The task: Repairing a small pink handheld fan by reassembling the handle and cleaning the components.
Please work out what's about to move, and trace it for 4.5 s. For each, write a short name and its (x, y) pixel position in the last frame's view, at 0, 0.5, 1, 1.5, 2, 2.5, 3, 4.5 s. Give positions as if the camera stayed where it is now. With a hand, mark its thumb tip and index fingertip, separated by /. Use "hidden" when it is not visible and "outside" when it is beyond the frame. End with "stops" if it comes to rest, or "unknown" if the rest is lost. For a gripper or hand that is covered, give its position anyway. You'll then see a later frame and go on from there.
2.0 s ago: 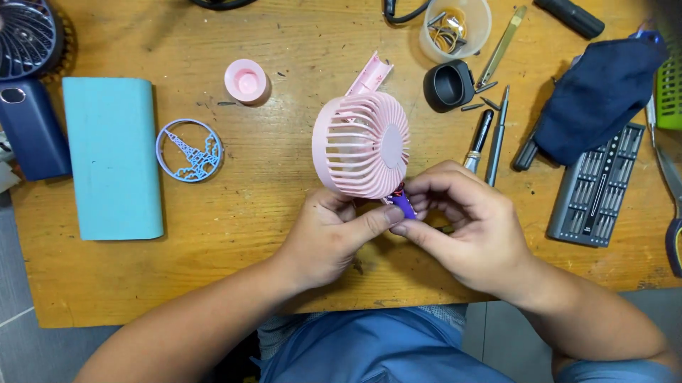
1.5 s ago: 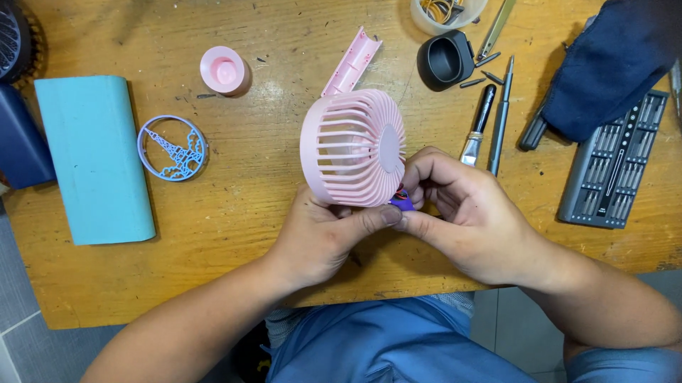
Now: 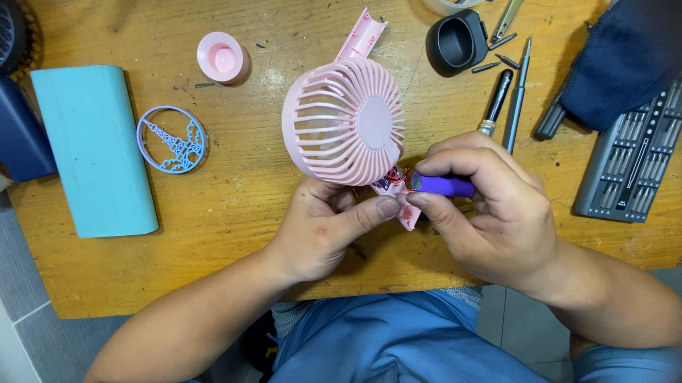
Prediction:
small pink handheld fan: (350, 132) (348, 133) (345, 134) (338, 145) (342, 155) (338, 155) (339, 158) (316, 114)
purple cylindrical battery: (442, 186) (437, 189) (432, 192) (425, 191) (424, 199) (413, 198) (410, 201) (384, 182)
left hand: (388, 212)/(397, 176) (388, 213)/(397, 183) (388, 212)/(396, 169) (390, 213)/(398, 164) (392, 216)/(398, 178) (391, 218)/(398, 182) (392, 220)/(396, 179) (359, 188)/(375, 135)
right hand: (410, 199)/(424, 169) (413, 202)/(429, 168) (408, 210)/(416, 174) (408, 202)/(411, 167) (409, 205)/(411, 175) (409, 208)/(412, 185) (412, 206)/(411, 187) (422, 214)/(408, 197)

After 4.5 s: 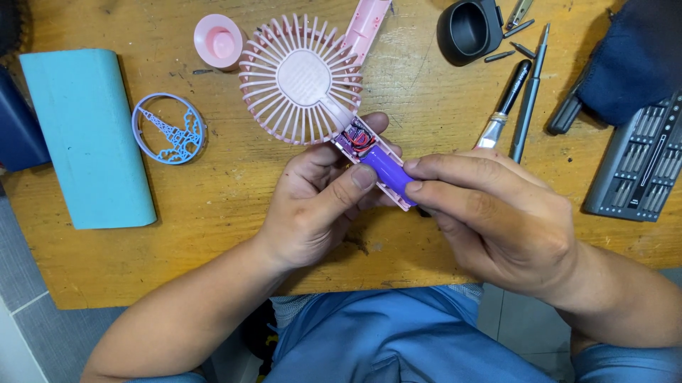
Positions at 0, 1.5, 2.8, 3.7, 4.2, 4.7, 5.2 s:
small pink handheld fan: (320, 101) (334, 98) (345, 118) (346, 120) (341, 127) stops
purple cylindrical battery: (390, 173) (388, 177) (397, 191) stops
left hand: (363, 179)/(382, 124) (370, 180)/(385, 131) (368, 180)/(393, 147) (363, 181)/(396, 148) (367, 182)/(395, 155) (365, 183)/(391, 161) (366, 187)/(385, 169)
right hand: (428, 208)/(415, 190) (425, 215)/(412, 194) (402, 223)/(405, 178) (404, 223)/(412, 178) (404, 223)/(411, 186) (402, 225)/(412, 187) (402, 220)/(405, 189)

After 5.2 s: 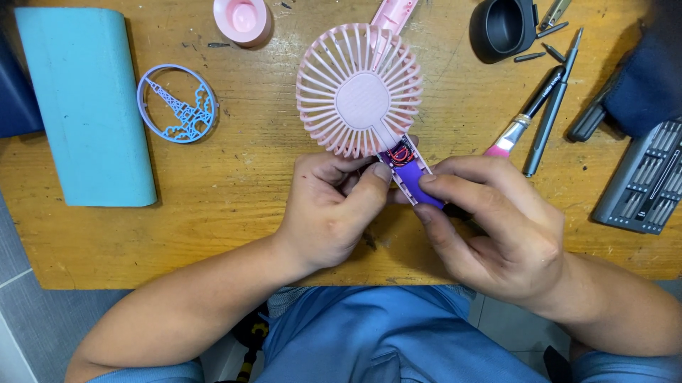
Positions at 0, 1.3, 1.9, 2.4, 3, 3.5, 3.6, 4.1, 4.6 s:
small pink handheld fan: (368, 109) (362, 97) (345, 87) (355, 76) (366, 94) (364, 86) (363, 87) (356, 101) (360, 108)
purple cylindrical battery: (418, 184) (420, 171) (411, 166) (421, 159) (432, 167) (429, 163) (430, 165) (424, 162) (428, 168)
left hand: (386, 175)/(407, 157) (402, 189)/(413, 170) (399, 170)/(402, 132) (399, 175)/(405, 147) (410, 187)/(415, 169) (410, 183)/(413, 162) (408, 177)/(410, 165) (400, 170)/(407, 160) (401, 175)/(411, 166)
right hand: (420, 211)/(428, 179) (420, 196)/(444, 159) (430, 198)/(427, 144) (445, 188)/(437, 138) (437, 197)/(447, 154) (438, 193)/(441, 158) (438, 191)/(441, 158) (428, 179)/(433, 148) (441, 163)/(443, 139)

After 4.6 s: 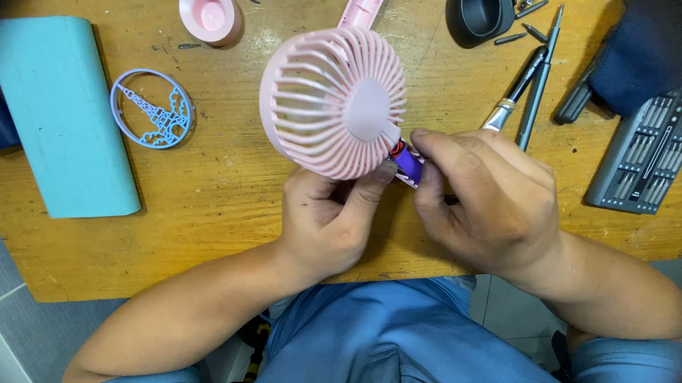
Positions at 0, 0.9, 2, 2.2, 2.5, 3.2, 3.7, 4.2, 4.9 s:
small pink handheld fan: (337, 109) (343, 137) (328, 115) (325, 115) (320, 111) (329, 115) (331, 110) (339, 96) (346, 94)
purple cylindrical battery: (409, 165) (425, 170) (404, 172) (404, 171) (398, 163) (402, 175) (410, 176) (422, 182) (421, 173)
left hand: (383, 173)/(392, 163) (381, 188)/(392, 170) (371, 173)/(389, 132) (372, 173)/(386, 122) (364, 167)/(380, 119) (374, 178)/(389, 150) (376, 175)/(391, 158) (371, 169)/(393, 136) (383, 179)/(393, 160)
right hand: (423, 159)/(421, 135) (416, 180)/(420, 151) (400, 189)/(412, 167) (394, 193)/(419, 171) (394, 190)/(409, 173) (410, 181)/(401, 154) (412, 183)/(410, 154) (413, 191)/(416, 158) (425, 183)/(428, 149)

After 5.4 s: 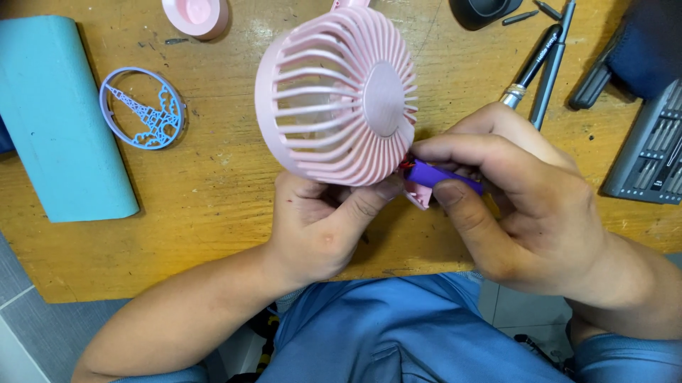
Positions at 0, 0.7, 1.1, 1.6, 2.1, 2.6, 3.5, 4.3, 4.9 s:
small pink handheld fan: (340, 104) (325, 129) (321, 152) (334, 215) (333, 222) (330, 222) (312, 177) (307, 144) (310, 141)
purple cylindrical battery: (440, 178) (460, 183) (460, 175) (472, 148) (474, 137) (469, 147) (467, 136) (436, 130) (431, 133)
left hand: (387, 190)/(393, 168) (387, 189)/(387, 145) (386, 180)/(374, 117) (393, 183)/(390, 129) (393, 204)/(391, 157) (387, 213)/(387, 163) (380, 203)/(376, 128) (290, 211)/(338, 81) (292, 199)/(341, 84)
right hand: (441, 188)/(423, 149) (415, 203)/(434, 167) (427, 186)/(430, 167) (433, 172)/(435, 167) (423, 177)/(423, 173) (418, 189)/(419, 177) (448, 172)/(425, 149) (457, 140)/(459, 111) (459, 144)/(455, 126)

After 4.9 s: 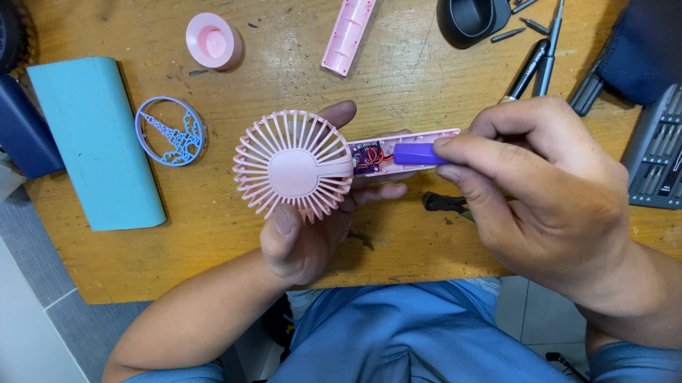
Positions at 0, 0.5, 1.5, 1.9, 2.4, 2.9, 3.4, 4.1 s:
small pink handheld fan: (312, 163) (320, 152) (375, 222) (379, 217) (383, 202) (381, 202) (385, 202) (398, 190)
purple cylindrical battery: (424, 154) (423, 154) (428, 208) (431, 200) (432, 169) (429, 170) (426, 171) (431, 176)
left hand: (291, 214)/(344, 111) (294, 193)/(337, 92) (400, 239)/(410, 225) (403, 228)/(419, 212) (398, 208)/(418, 177) (391, 212)/(412, 178) (392, 208)/(409, 175) (397, 210)/(413, 169)
right hand: (450, 164)/(445, 148) (451, 163)/(442, 143) (461, 215)/(443, 201) (457, 207)/(450, 191) (451, 182)/(465, 149) (443, 185)/(459, 151) (447, 166)/(451, 145) (456, 180)/(494, 146)

